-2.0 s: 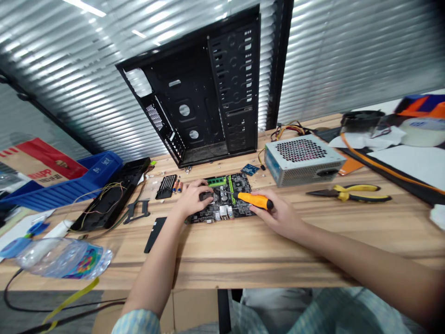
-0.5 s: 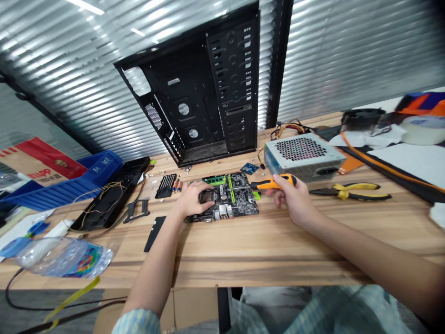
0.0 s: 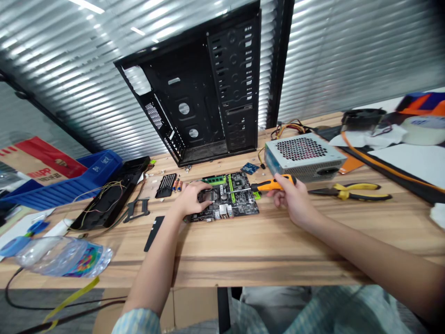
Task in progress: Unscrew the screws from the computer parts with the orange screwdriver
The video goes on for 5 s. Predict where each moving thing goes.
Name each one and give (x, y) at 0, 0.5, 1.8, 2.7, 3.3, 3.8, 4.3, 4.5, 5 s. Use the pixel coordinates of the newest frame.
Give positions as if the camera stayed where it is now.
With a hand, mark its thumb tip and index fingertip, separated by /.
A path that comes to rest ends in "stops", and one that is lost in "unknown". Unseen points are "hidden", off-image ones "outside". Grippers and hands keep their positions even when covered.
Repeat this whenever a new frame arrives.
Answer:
orange screwdriver: (266, 186) (266, 187) (271, 189) (277, 179) (277, 179) (279, 175) (274, 171) (272, 174) (273, 175)
black and green motherboard: (222, 197) (222, 196) (223, 196) (223, 194) (221, 184) (221, 184) (220, 184) (220, 185) (219, 188)
left hand: (210, 202)/(212, 189) (211, 200)/(213, 190) (217, 199)/(226, 199) (226, 214)/(225, 187) (227, 203)/(221, 192) (224, 200)/(223, 191) (223, 200)/(223, 193) (224, 202)/(223, 193) (229, 206)/(225, 199)
right hand: (272, 174)/(275, 183) (274, 174)/(277, 183) (279, 179)/(285, 185) (296, 166)/(294, 176) (299, 164)/(291, 178) (301, 163)/(292, 176) (290, 166)/(290, 171) (283, 169)/(285, 173) (283, 170)/(284, 173)

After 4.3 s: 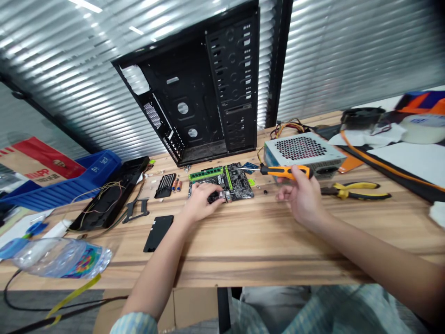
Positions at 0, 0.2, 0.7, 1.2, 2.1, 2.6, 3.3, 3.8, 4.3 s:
orange screwdriver: (274, 171) (272, 173) (272, 175) (270, 179) (273, 177) (272, 176) (272, 179) stops
right hand: (290, 166)/(289, 170) (282, 169)/(284, 173) (283, 170)/(284, 173) (284, 172)/(280, 173) (284, 169)/(283, 173) (286, 169)/(283, 173) (286, 170)/(282, 173) (286, 170)/(282, 174) (282, 171)/(279, 176)

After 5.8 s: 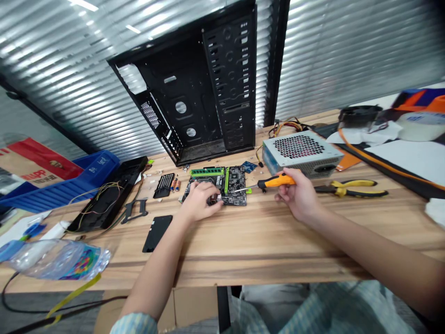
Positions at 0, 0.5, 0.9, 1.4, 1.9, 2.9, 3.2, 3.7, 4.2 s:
orange screwdriver: (270, 183) (271, 182) (270, 183) (271, 182) (271, 181) (266, 180) (266, 180) (262, 180) (257, 183)
left hand: (222, 202)/(220, 197) (222, 202)/(220, 197) (222, 202)/(220, 197) (222, 202)/(219, 197) (222, 202)/(219, 197) (194, 185)/(194, 184) (192, 185)/(192, 186) (193, 187)/(193, 189) (194, 189)/(194, 189)
right hand: (283, 169)/(279, 175) (284, 169)/(281, 174) (284, 170)/(279, 176) (284, 169)/(280, 174) (285, 169)/(281, 174) (277, 170)/(274, 175) (277, 170)/(274, 174) (271, 172)/(270, 175) (261, 180)/(260, 177)

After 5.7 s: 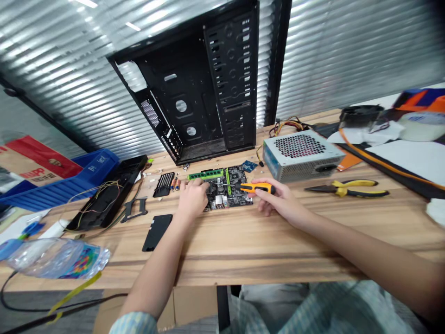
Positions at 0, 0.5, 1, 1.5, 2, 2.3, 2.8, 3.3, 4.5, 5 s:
orange screwdriver: (252, 187) (252, 187) (252, 187) (252, 187) (255, 183) (263, 176) (271, 172) (282, 170) (259, 178) (258, 181)
left hand: (201, 191)/(208, 188) (202, 193)/(211, 187) (203, 193)/(211, 186) (203, 193)/(211, 187) (204, 193)/(213, 184) (205, 192)/(213, 184) (207, 191)/(214, 185) (209, 190)/(213, 187) (215, 185)/(210, 185) (212, 183)/(209, 187)
right hand: (254, 190)/(252, 183) (253, 188)/(252, 182) (254, 188)/(253, 182) (255, 188)/(253, 182) (258, 184)/(257, 179) (269, 175)/(269, 173) (279, 167)/(279, 169) (295, 162)/(293, 164) (275, 180)/(267, 175) (274, 182)/(264, 177)

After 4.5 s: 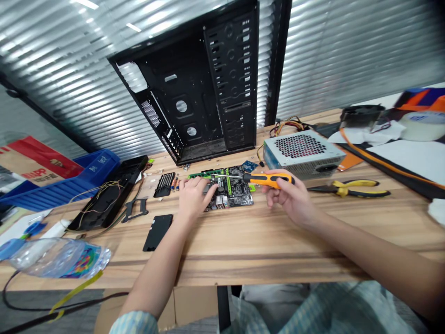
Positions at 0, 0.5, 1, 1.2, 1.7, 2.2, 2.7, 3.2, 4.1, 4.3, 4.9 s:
orange screwdriver: (259, 178) (258, 181) (258, 181) (258, 181) (258, 181) (261, 180) (262, 181) (268, 176) (279, 176) (277, 177) (266, 175)
right hand: (275, 180)/(267, 175) (274, 182)/(265, 177) (275, 182)/(266, 177) (274, 182)/(266, 177) (275, 182)/(265, 178) (277, 178)/(268, 176) (278, 177)/(270, 175) (279, 176)/(275, 171) (279, 180)/(280, 174) (284, 178)/(284, 173) (289, 162)/(276, 178)

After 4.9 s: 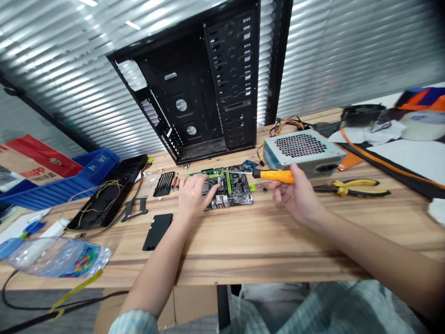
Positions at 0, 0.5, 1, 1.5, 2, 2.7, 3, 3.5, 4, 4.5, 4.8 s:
right hand: (290, 161)/(276, 177) (283, 166)/(270, 180) stops

